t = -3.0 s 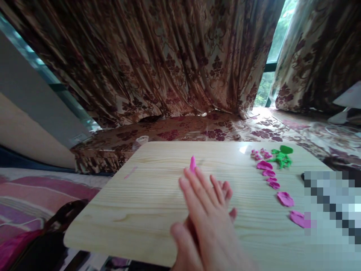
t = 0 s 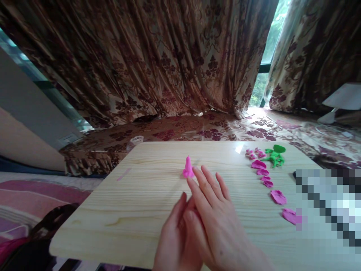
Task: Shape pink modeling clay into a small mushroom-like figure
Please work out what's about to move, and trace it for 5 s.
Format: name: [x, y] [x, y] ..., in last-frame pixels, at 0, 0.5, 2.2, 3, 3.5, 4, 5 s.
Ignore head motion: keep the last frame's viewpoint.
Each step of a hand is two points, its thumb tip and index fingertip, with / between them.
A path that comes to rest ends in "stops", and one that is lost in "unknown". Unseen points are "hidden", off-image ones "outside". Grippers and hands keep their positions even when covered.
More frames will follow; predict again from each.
pink modeling clay lump: hidden hidden [202, 225] [195, 234] [173, 246] [186, 232] [208, 208]
left hand: [182, 188]/[196, 170] [177, 188]/[200, 171] [190, 194]/[205, 174] [181, 193]/[200, 177] [170, 185]/[191, 167] unknown
right hand: [186, 226]/[175, 196] [182, 236]/[166, 208] [184, 228]/[184, 187] [189, 225]/[182, 191] [176, 244]/[149, 222] [188, 212]/[177, 185] [211, 219]/[207, 204]

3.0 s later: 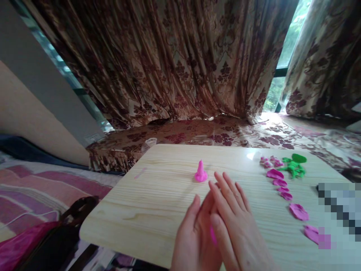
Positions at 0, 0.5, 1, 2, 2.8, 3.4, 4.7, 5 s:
pink modeling clay lump: [213, 235] [193, 243] [205, 232] [226, 211] [226, 204] [229, 203] stops
left hand: [199, 195]/[217, 180] [189, 185]/[208, 170] unknown
right hand: [207, 226]/[201, 192] [194, 242]/[173, 217] [205, 214]/[195, 186] [230, 222]/[225, 208] [234, 210]/[226, 198] [233, 209]/[227, 204] [235, 203]/[229, 197] [236, 211]/[232, 192]

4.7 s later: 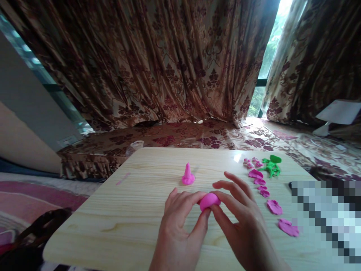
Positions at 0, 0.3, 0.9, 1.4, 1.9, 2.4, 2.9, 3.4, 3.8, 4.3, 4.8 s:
pink modeling clay lump: [210, 202] [209, 203] [212, 204] [208, 203] [212, 209] [211, 207] [209, 209] stops
left hand: [205, 209]/[210, 198] [204, 209]/[208, 198] [208, 215]/[212, 198] [205, 207]/[202, 195] [206, 214]/[210, 205] [204, 214]/[203, 198] [205, 212]/[212, 203] [205, 213]/[206, 201] [207, 215]/[214, 202] [208, 211]/[213, 206] [206, 213]/[210, 202]
right hand: [215, 205]/[209, 200] [216, 212]/[212, 194] [218, 205]/[214, 203] [217, 212]/[215, 194] [223, 208]/[213, 202] [219, 210]/[214, 198] [218, 211]/[211, 202] [215, 215]/[213, 194] [219, 209]/[211, 205] [213, 210]/[208, 198] [215, 210]/[210, 200]

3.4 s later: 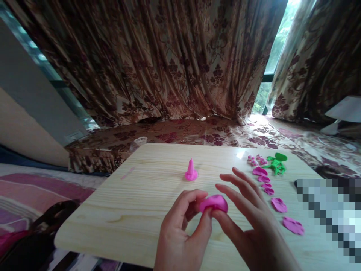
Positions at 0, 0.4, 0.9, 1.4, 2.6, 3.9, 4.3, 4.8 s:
left hand: [209, 207]/[211, 195] [211, 209]/[219, 196] [212, 205]/[217, 201] [210, 207]/[215, 197] [207, 206]/[207, 193] [207, 209]/[213, 196] [209, 210]/[215, 201] [207, 211]/[212, 197]
right hand: [219, 209]/[217, 188] [223, 204]/[216, 199] [218, 204]/[212, 192] [220, 205]/[214, 195] [217, 203]/[211, 195] [218, 206]/[210, 199] [215, 208]/[207, 199] [213, 209]/[211, 207]

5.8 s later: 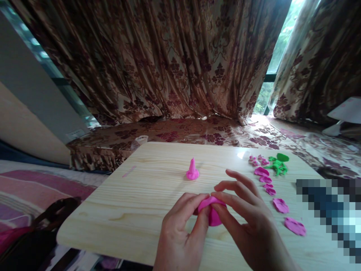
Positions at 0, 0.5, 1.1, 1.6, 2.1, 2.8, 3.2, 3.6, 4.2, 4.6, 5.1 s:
pink modeling clay lump: [212, 209] [231, 216] [234, 217] [210, 209] [215, 210] [213, 209] [210, 208] [211, 212] [211, 212] [211, 208] [216, 205]
left hand: [210, 208]/[217, 198] [228, 214]/[233, 206] [232, 212]/[234, 206] [208, 211]/[210, 198] [215, 212]/[221, 199] [214, 212]/[216, 199] [212, 208]/[211, 197] [214, 213]/[217, 203] [211, 213]/[215, 204] [211, 208]/[211, 199] [215, 212]/[219, 197]
right hand: [218, 205]/[211, 200] [356, 220]/[349, 201] [261, 231]/[256, 205] [219, 209]/[213, 197] [223, 209]/[214, 198] [222, 208]/[214, 198] [221, 213]/[215, 198] [219, 211]/[209, 198] [221, 212]/[211, 197] [220, 210]/[213, 199] [223, 205]/[216, 195]

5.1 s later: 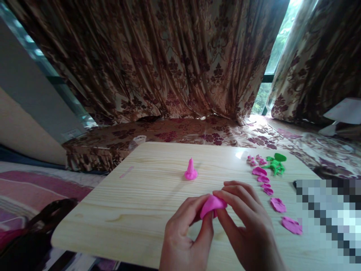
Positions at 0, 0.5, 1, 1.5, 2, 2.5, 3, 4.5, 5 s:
pink modeling clay lump: [213, 205] [215, 205] [213, 210] [211, 214] [211, 212] [211, 216] [211, 216] [213, 212] [213, 215]
left hand: [212, 212]/[216, 197] [212, 210]/[218, 202] [211, 211]/[217, 200] [211, 212]/[216, 200] [210, 210]/[210, 200] [212, 211]/[213, 202] [211, 212]/[216, 202] [208, 212]/[210, 200] [207, 214]/[212, 207]
right hand: [220, 206]/[214, 196] [220, 202]/[214, 197] [215, 208]/[207, 198] [218, 212]/[208, 198] [218, 212]/[212, 195] [218, 214]/[209, 199] [221, 212]/[212, 197] [215, 210]/[210, 202] [215, 213]/[205, 203]

